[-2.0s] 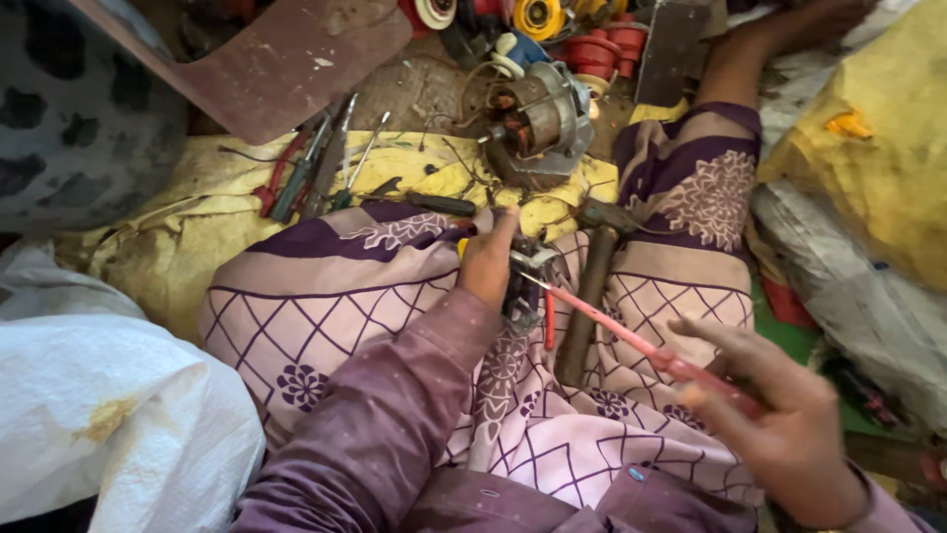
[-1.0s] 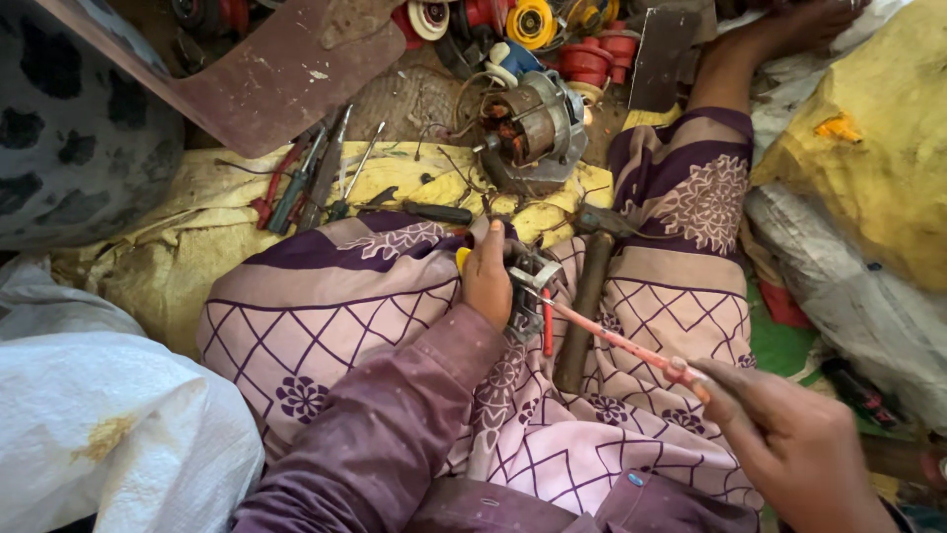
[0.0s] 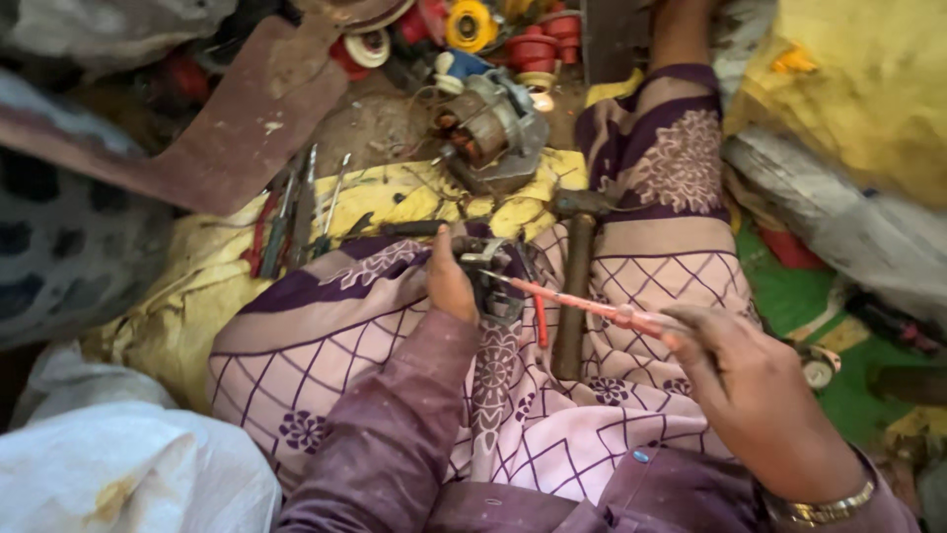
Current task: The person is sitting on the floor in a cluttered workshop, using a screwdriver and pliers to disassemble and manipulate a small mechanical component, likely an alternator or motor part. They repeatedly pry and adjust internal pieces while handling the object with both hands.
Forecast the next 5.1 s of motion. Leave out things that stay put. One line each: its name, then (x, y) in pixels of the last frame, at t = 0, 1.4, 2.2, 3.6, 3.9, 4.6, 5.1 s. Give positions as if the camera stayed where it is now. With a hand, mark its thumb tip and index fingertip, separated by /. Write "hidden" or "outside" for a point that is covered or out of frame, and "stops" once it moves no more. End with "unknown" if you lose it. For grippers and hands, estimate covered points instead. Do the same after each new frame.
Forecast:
small metal motor frame assembly: (491, 281) (484, 267) (379, 172) (530, 253) (536, 250) (531, 250) (527, 251)
long red screwdriver: (610, 312) (609, 301) (642, 239) (583, 294) stops
left hand: (439, 231)/(472, 241) (445, 219)/(473, 228) (397, 184)/(353, 149) (515, 237)/(509, 213) (522, 243)/(520, 225) (518, 236)/(520, 215) (516, 236)/(519, 215)
right hand: (680, 344)/(674, 298) (644, 354)/(633, 324) (678, 271)/(668, 263) (518, 268)/(509, 252) (537, 268)/(534, 251) (544, 267)/(533, 255) (543, 257)/(542, 253)

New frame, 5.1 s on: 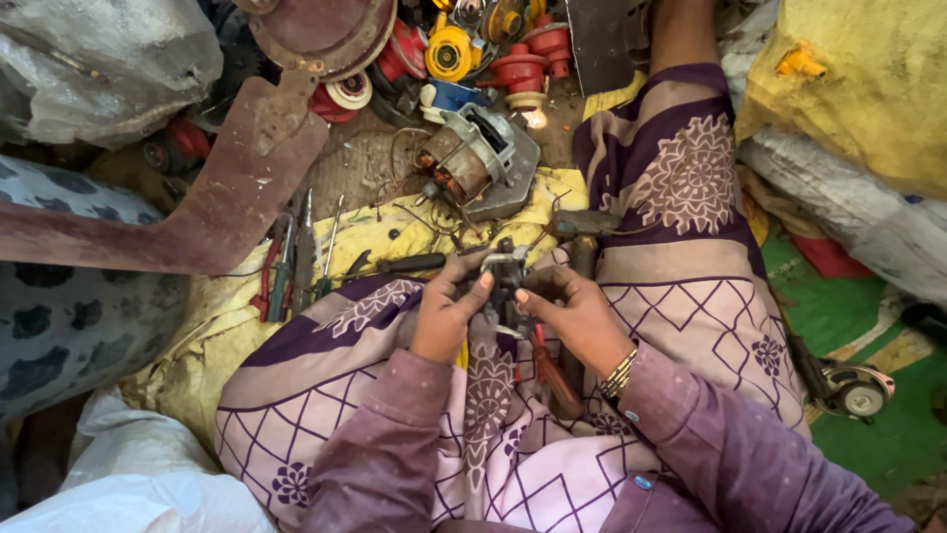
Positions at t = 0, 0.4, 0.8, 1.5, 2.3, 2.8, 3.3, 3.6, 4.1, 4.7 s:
small metal motor frame assembly: (505, 292) (503, 290) (506, 290) (509, 295) (509, 293) (510, 295) (510, 295) (511, 294) (513, 296) (487, 301)
left hand: (490, 279)/(493, 254) (490, 278)/(490, 256) (494, 280)/(492, 258) (498, 285)/(496, 261) (498, 285)/(491, 251) (502, 290)/(504, 256) (505, 290)/(499, 261) (505, 294)/(501, 254) (506, 297)/(506, 268) (462, 273)/(487, 252)
right hand: (521, 297)/(522, 290) (508, 318)/(525, 312) (511, 316)/(521, 311) (513, 324)/(517, 316) (529, 292)/(530, 277) (523, 304)/(525, 270) (520, 296)/(520, 272) (516, 300)/(522, 274) (519, 301)/(524, 280) (513, 306)/(511, 293)

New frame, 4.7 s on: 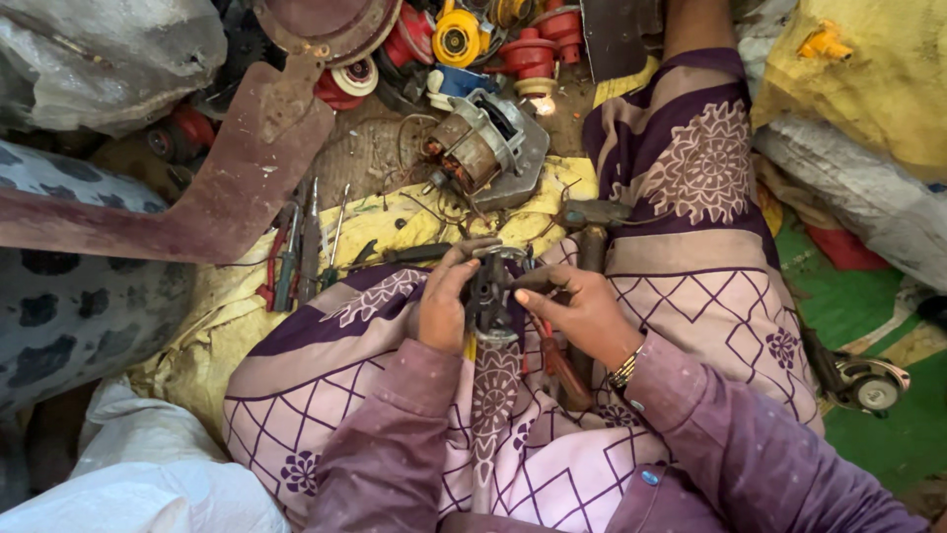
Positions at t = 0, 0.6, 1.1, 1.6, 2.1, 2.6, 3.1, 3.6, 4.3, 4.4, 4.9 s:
small metal motor frame assembly: (493, 293) (500, 297) (512, 288) (507, 286) (492, 302) (498, 303) (498, 305) (498, 302) (497, 300) (496, 300) (479, 297)
left hand: (468, 264)/(493, 243) (496, 277)/(502, 253) (537, 291)/(504, 264) (534, 293)/(496, 270) (468, 255)/(480, 256) (478, 259)/(491, 245) (491, 265)/(500, 245) (490, 265)/(493, 238) (488, 264)/(494, 240) (490, 265)/(496, 241) (450, 248)/(474, 237)
right hand: (520, 297)/(517, 285) (510, 305)/(518, 294) (524, 301)/(519, 289) (521, 301)/(519, 283) (516, 298)/(510, 286) (513, 310)/(509, 304) (516, 303)/(513, 299) (521, 298)/(515, 289) (513, 306)/(520, 299) (513, 307)/(519, 299) (544, 273)/(537, 271)

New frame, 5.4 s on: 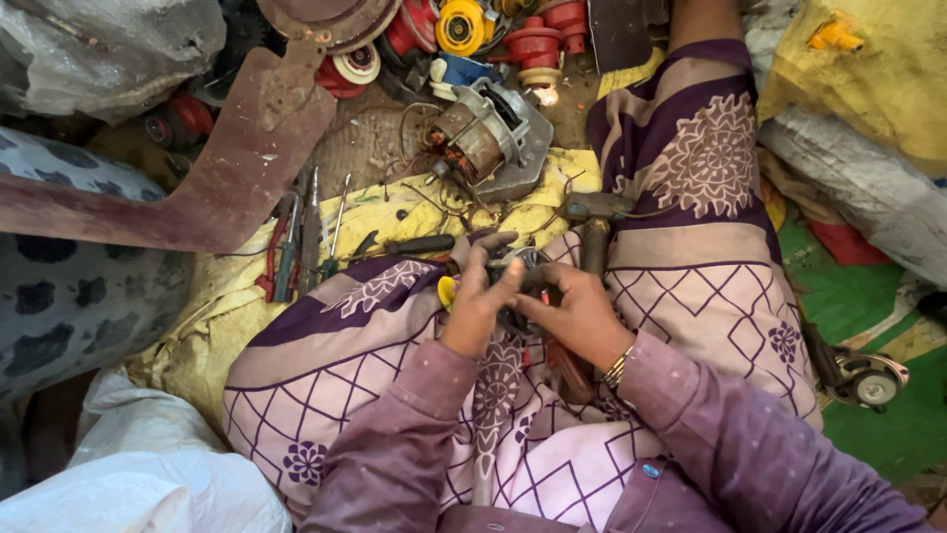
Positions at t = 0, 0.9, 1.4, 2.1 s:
small metal motor frame assembly: (515, 287) (476, 286) (487, 283) (507, 287)
left hand: (517, 265)/(513, 240) (453, 239)/(456, 246) (461, 239)/(472, 238) (489, 250)/(497, 234)
right hand: (517, 301)/(526, 284) (510, 354)/(514, 354) (572, 303)/(548, 305) (528, 303)/(530, 294)

